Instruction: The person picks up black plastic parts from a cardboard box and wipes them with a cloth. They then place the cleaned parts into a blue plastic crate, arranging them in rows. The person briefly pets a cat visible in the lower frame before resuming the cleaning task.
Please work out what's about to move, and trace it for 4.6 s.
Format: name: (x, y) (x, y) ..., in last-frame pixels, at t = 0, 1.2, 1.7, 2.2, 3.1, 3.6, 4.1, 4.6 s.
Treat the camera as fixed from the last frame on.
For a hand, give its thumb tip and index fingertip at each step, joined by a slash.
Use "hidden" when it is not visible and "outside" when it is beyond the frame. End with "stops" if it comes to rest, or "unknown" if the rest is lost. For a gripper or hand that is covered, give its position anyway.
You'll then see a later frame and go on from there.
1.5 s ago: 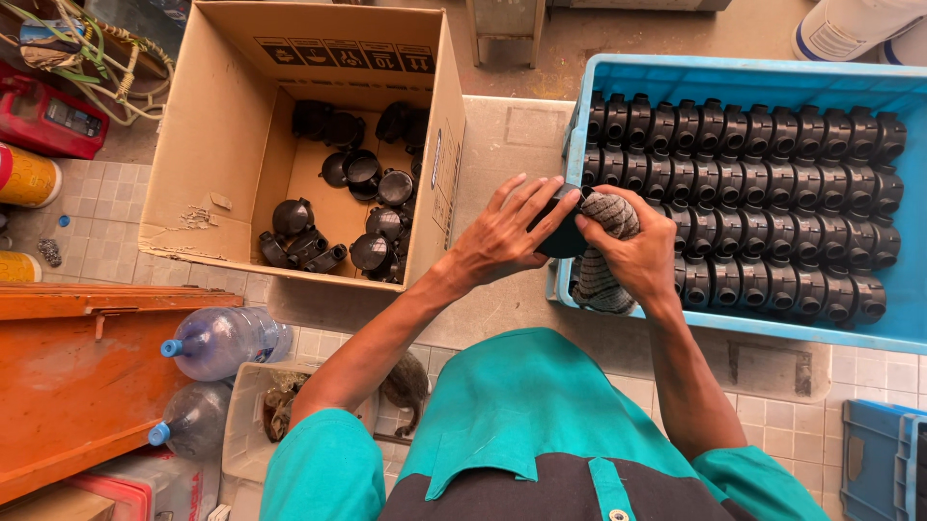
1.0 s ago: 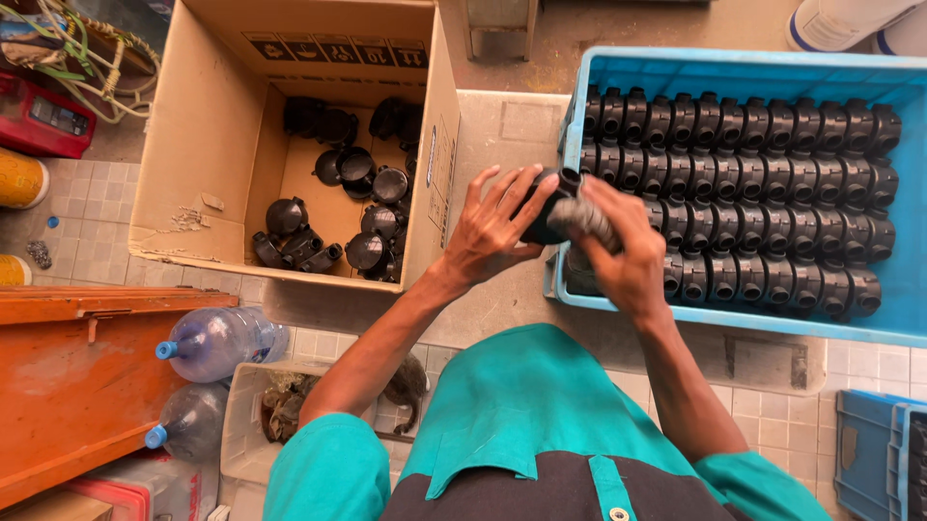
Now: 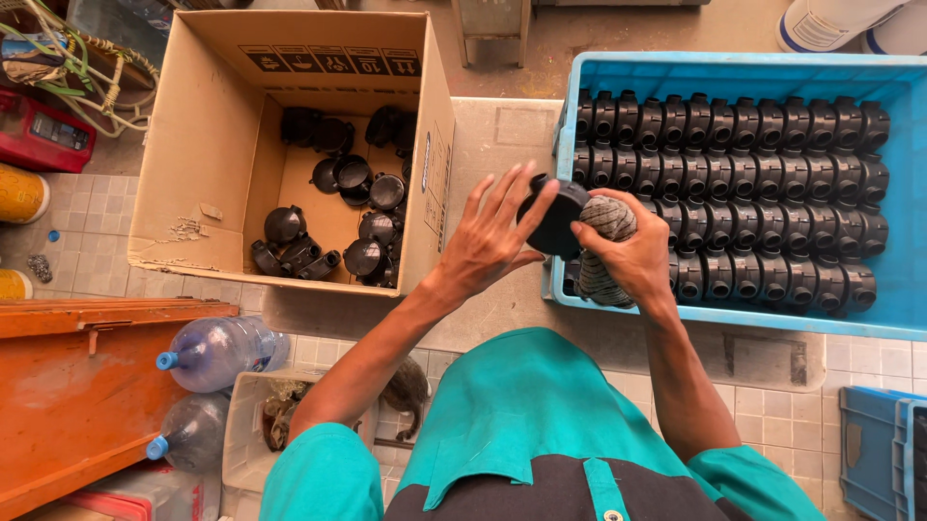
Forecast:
round black plastic part: (558, 217) (554, 210) (552, 202) (551, 214) (553, 193) (549, 211) (548, 187) (533, 183)
grey checkered cloth: (605, 243) (585, 239) (587, 250) (595, 244) (575, 251) (585, 240) (583, 227) (562, 253)
left hand: (539, 253)/(557, 185) (548, 236)/(554, 177) (562, 234)/(539, 164) (536, 238)/(562, 176) (565, 220)/(542, 151) (523, 246)/(579, 181) (538, 232)/(557, 154) (528, 218)/(535, 149)
right hand: (568, 231)/(590, 195) (571, 220)/(589, 193) (554, 245)/(577, 207) (566, 228)/(580, 199) (554, 219)/(583, 167) (551, 227)/(574, 175) (548, 219)/(584, 161) (549, 239)/(556, 208)

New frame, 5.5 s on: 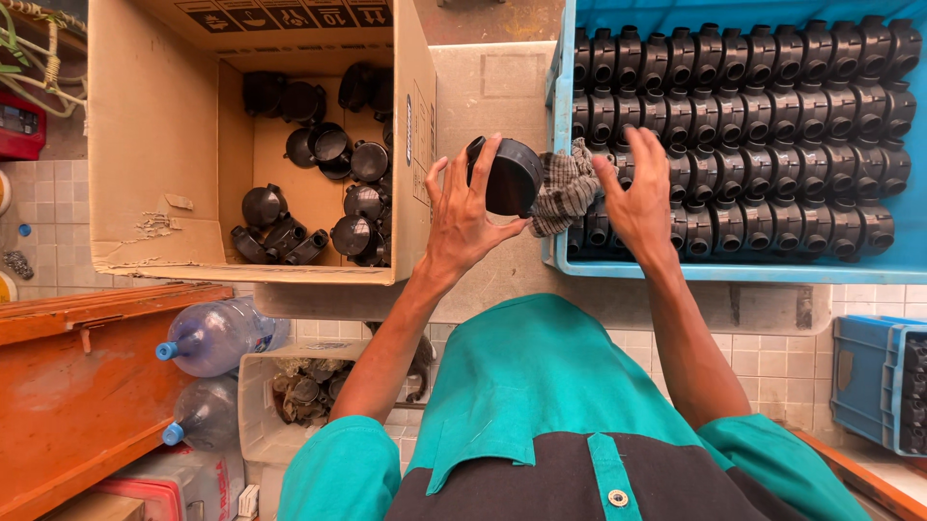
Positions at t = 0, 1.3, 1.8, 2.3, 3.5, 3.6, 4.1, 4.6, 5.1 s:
round black plastic part: (505, 177) (733, 200) (877, 231) (826, 224) (803, 229) (798, 229) (811, 230) (845, 226) (829, 232)
left hand: (528, 220)/(496, 137) (743, 249)/(715, 163) (843, 256)/(829, 235) (794, 261)/(809, 222) (697, 263)/(711, 217) (696, 263)/(709, 219) (719, 262)/(736, 207) (715, 261)/(734, 213) (741, 264)/(772, 208)
right hand: (597, 155)/(628, 132) (779, 230)/(750, 209) (894, 258)/(915, 208) (808, 267)/(844, 193) (810, 264)/(805, 198) (807, 263)/(797, 198) (824, 264)/(811, 197) (850, 262)/(847, 191) (836, 266)/(834, 196)

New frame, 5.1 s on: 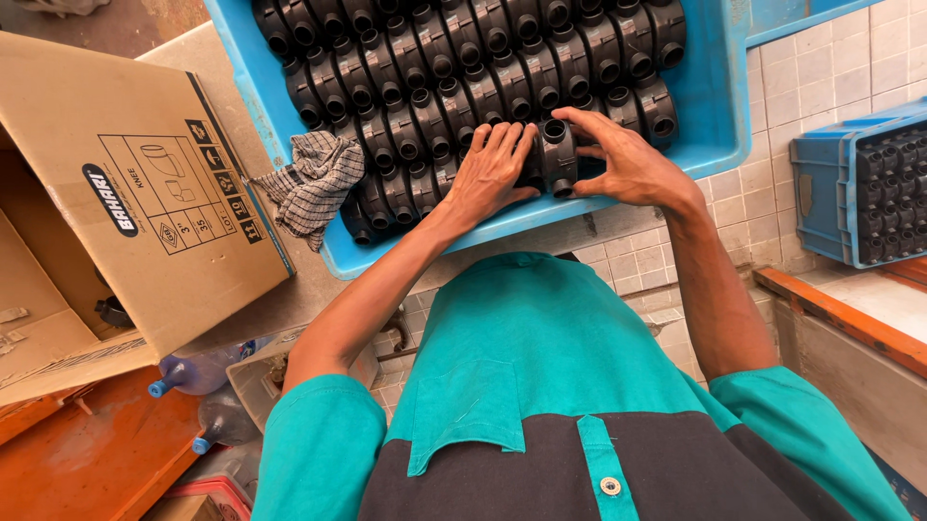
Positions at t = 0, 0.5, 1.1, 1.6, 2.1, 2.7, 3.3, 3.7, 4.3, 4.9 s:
round black plastic part: (558, 156) (595, 145) (599, 141) (628, 130) (631, 128) (651, 119) (674, 113) (696, 107) (683, 111) (681, 108)
left hand: (534, 191)/(531, 127) (527, 179)/(531, 121) (568, 172)/(559, 112) (563, 171)/(558, 105) (591, 161)/(592, 100) (595, 162)/(600, 84) (615, 158)/(617, 92) (618, 149)/(608, 103) (644, 149)/(659, 72) (638, 145)/(656, 74)
right hand: (575, 193)/(551, 113) (606, 182)/(588, 100) (612, 179)/(595, 95) (637, 171)/(628, 81) (636, 169)/(633, 80) (652, 163)/(655, 73) (674, 160)/(679, 65) (724, 152)/(708, 57) (700, 147)/(690, 62) (684, 163)/(680, 68)

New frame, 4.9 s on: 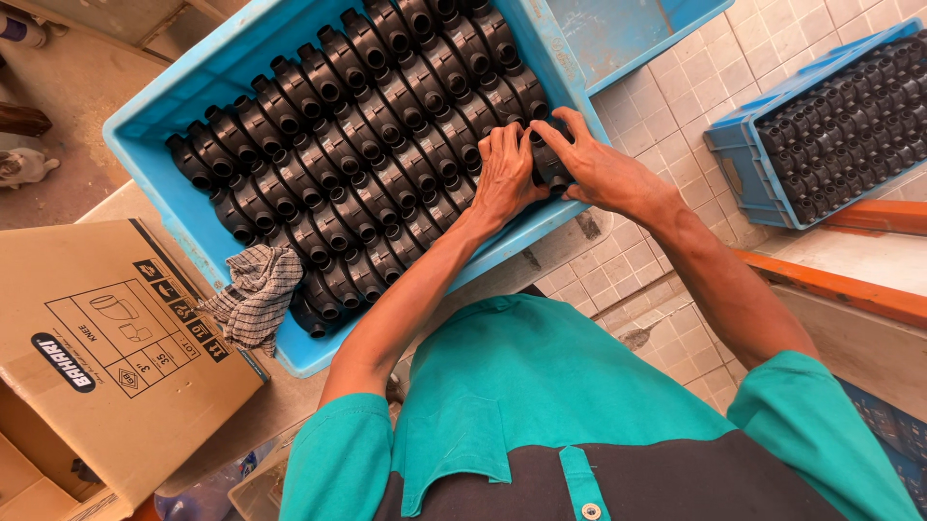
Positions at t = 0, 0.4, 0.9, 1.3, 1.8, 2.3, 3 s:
left hand: (538, 187)/(529, 129) (539, 189)/(528, 128) (541, 186)/(530, 128) (538, 188)/(526, 131) (535, 187)/(527, 137) (442, 241)/(432, 219) (288, 413)/(235, 378)
right hand: (573, 197)/(536, 126) (574, 184)/(533, 126) (570, 189)/(541, 128) (576, 177)/(546, 108) (563, 131)/(561, 126) (537, 172)/(523, 128) (319, 345)/(313, 293)

